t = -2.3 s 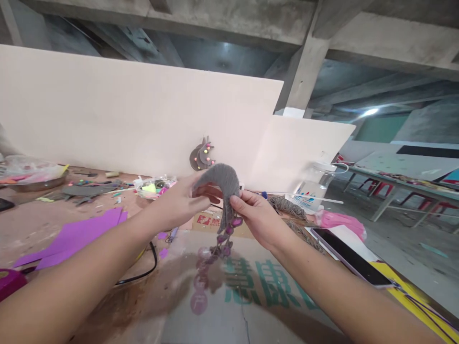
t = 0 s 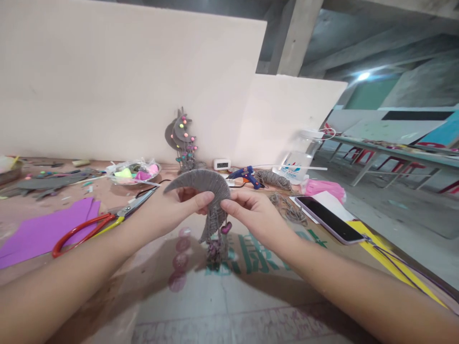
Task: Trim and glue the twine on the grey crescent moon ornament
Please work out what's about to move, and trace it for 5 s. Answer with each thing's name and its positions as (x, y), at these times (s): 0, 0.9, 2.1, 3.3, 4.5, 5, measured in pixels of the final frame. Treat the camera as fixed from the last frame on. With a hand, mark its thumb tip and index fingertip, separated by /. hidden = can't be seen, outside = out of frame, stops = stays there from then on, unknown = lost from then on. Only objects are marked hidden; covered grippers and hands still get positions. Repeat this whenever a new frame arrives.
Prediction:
grey crescent moon ornament with purple hearts: (217, 194) (213, 213) stops
small pink thread snips: hidden (235, 194) (229, 230) (231, 228) (228, 226) (227, 227)
left hand: (215, 194)/(214, 196) (212, 206)/(206, 220) (211, 210)/(207, 225) stops
right hand: (221, 201)/(213, 208) (246, 198)/(240, 197) (229, 233)/(226, 226) (231, 231)/(228, 221) stops

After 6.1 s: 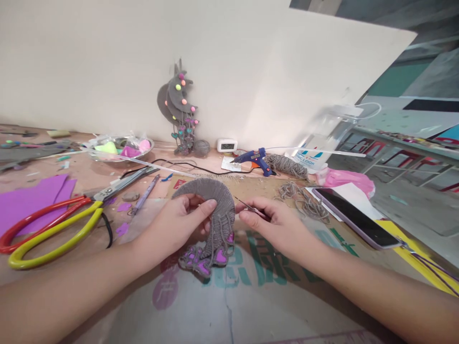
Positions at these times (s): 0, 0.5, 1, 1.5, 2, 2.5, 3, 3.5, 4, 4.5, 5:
grey crescent moon ornament with purple hearts: (223, 203) (229, 199) (230, 195) stops
small pink thread snips: (254, 210) (261, 208) (261, 208) (264, 203) (242, 219) stops
left hand: (218, 200)/(210, 218) (229, 221)/(218, 226) (228, 226)/(221, 230) (226, 222)/(234, 227) (225, 222)/(231, 227) (225, 222)/(222, 230) (225, 224)/(225, 232) (225, 225)/(229, 231) (224, 223)/(232, 225) (224, 224)/(225, 232) (224, 224)/(230, 229)
right hand: (237, 214)/(234, 217) (242, 210)/(246, 221) (240, 211)/(246, 220) (254, 206)/(245, 193) (250, 222)/(238, 211) (251, 221)/(241, 210) (250, 222)/(240, 212) stops

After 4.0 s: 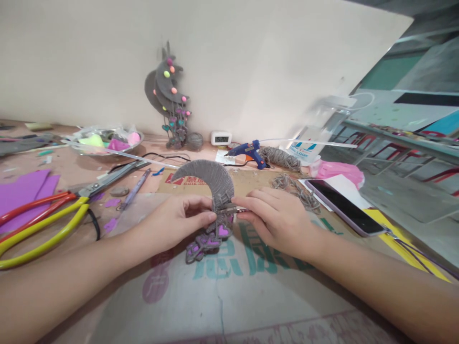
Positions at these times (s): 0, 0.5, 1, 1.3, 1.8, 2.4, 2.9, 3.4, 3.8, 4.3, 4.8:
grey crescent moon ornament with purple hearts: (222, 183) (222, 185) (222, 185) (222, 185) (222, 187) (222, 185) (223, 186) (215, 182) (222, 182) (287, 141) (229, 193)
small pink thread snips: (238, 209) (238, 210) (236, 211) (236, 211) (236, 212) (236, 211) (238, 209) (246, 176) (248, 182) (250, 190) (250, 190)
left hand: (216, 216)/(225, 218) (216, 217)/(217, 224) (217, 217)/(222, 221) (217, 217)/(217, 224) (217, 216)/(212, 226) (217, 215)/(214, 224) (218, 215)/(215, 224) (210, 204)/(208, 205) (212, 205)/(217, 207) (207, 189)/(215, 199) (189, 179)/(192, 168)
right hand: (243, 214)/(235, 203) (242, 214)/(236, 206) (243, 214)/(236, 206) (243, 214)/(234, 205) (242, 213)/(234, 205) (242, 213)/(234, 205) (243, 212)/(234, 205) (249, 182)/(240, 165) (237, 184)/(227, 180) (284, 168)/(274, 180) (230, 204)/(228, 201)

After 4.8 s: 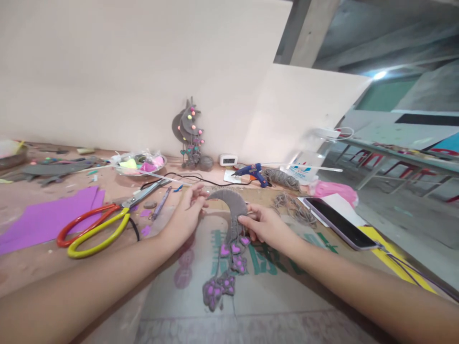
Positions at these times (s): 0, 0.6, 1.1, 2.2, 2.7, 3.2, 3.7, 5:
grey crescent moon ornament with purple hearts: (237, 208) (229, 218) (230, 216) (230, 211) (227, 210) (244, 194) (265, 156) (222, 241)
left hand: (207, 197)/(208, 188) (215, 209)/(219, 199) (173, 193)/(180, 194) (215, 205)/(211, 205) (214, 202)/(208, 205) (222, 183)/(219, 184) (222, 135)/(217, 144) (179, 185)/(178, 189)
right hand: (238, 218)/(236, 215) (238, 212)/(234, 206) (233, 219)/(224, 218) unknown

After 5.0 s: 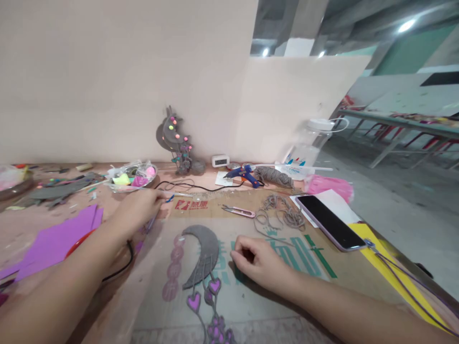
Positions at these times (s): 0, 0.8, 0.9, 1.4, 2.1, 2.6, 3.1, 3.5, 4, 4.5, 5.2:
short piece of grey twine: hidden (181, 174) (188, 168) (207, 208) (186, 205) (188, 208) (188, 203) (190, 202) (201, 197) (201, 188) (201, 204)
left hand: (164, 200)/(165, 203) (179, 177)/(176, 180) (183, 172)/(183, 177) (201, 210)/(202, 213) (183, 209)/(185, 217) (183, 202)/(188, 205) (179, 200)/(180, 206) (175, 188)/(184, 195) (192, 206)/(203, 198) (157, 186)/(153, 191) (193, 206)/(201, 202)
right hand: (233, 253)/(241, 262) (228, 264)/(240, 272) (226, 262)/(238, 271) (236, 235)/(231, 224) (194, 198)/(197, 205) (188, 204)/(185, 219) (192, 207)/(191, 219) (194, 203)/(195, 216) (199, 196)/(198, 209) (208, 190)/(206, 202) (201, 196)/(199, 213)

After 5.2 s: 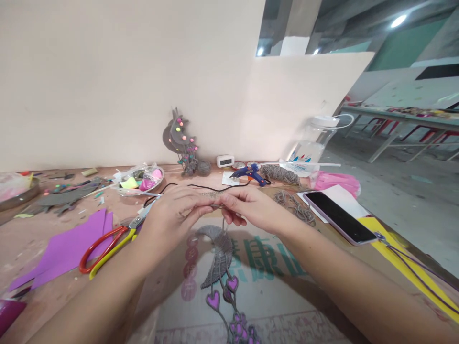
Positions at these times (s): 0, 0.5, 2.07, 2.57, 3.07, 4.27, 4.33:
small pink thread snips: hidden hidden hidden hidden (250, 209) (222, 209) (221, 212)
short piece of grey twine: (219, 204) (223, 203) (215, 200) (201, 198) (181, 188) (203, 194) (203, 196)
left hand: (210, 206)/(218, 203) (209, 207)/(219, 201) (211, 206)/(217, 206) (187, 188)/(191, 195) (171, 172)/(171, 178) (193, 185)/(191, 192) (195, 186)/(193, 194)
right hand: (219, 196)/(216, 214) (221, 194)/(216, 207) (212, 201)/(213, 212) (224, 201)/(219, 191) (263, 215)/(253, 211) (223, 204)/(215, 219) (223, 206)/(215, 221)

